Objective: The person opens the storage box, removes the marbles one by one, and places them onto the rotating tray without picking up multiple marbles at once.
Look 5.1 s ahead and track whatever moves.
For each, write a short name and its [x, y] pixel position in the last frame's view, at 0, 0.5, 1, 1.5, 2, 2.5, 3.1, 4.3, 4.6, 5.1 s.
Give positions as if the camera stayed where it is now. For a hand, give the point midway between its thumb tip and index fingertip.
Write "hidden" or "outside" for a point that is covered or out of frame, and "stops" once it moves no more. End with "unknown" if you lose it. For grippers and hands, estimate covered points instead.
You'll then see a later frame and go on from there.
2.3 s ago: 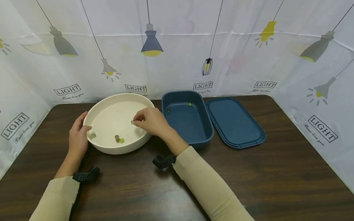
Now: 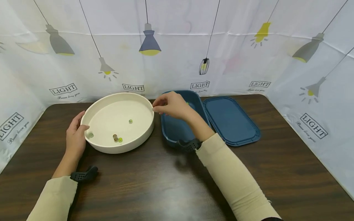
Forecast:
clear green glass marble: [166, 108] [166, 108] [166, 108] [166, 111] [166, 108] [159, 94] [138, 99] [127, 120] [126, 124] [127, 129]
right hand: [158, 109] [169, 102] [169, 108] [170, 111] [171, 109] [162, 95] [143, 100] [132, 121] [132, 125] [133, 130]

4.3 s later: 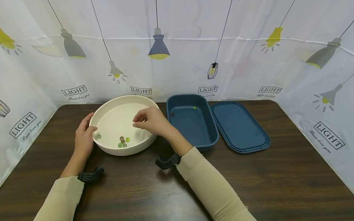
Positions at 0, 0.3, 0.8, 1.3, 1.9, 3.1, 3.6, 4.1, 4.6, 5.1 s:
clear green glass marble: [134, 123] [134, 127] [134, 132] stops
right hand: [139, 124] [139, 128] [139, 132] stops

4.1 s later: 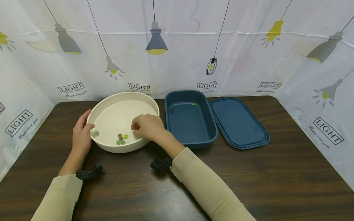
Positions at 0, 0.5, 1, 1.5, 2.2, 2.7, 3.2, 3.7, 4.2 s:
clear green glass marble: [133, 130] [133, 130] [133, 130] [133, 130] [133, 131] [133, 131] [136, 133] [139, 135] [139, 135]
right hand: [139, 131] [139, 130] [139, 130] [138, 129] [139, 130] [139, 130] [137, 129] [166, 106] [178, 105]

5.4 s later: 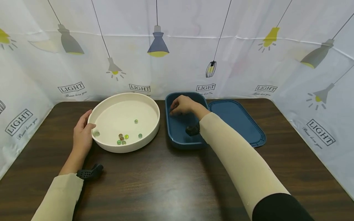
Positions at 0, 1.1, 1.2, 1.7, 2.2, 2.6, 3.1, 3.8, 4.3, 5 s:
red glass marble: [171, 114] [146, 106] [141, 111] [133, 126] [132, 133] [132, 133] hidden hidden hidden hidden
yellow-green glass marble: [193, 105] [193, 105] [193, 105] [193, 105] [193, 105] [193, 105] [186, 104] [174, 102] [145, 109] [131, 125]
right hand: [176, 112] [152, 107] [147, 111] [139, 127] [140, 121] [181, 101] [190, 107] [179, 104] [150, 110] [138, 125]

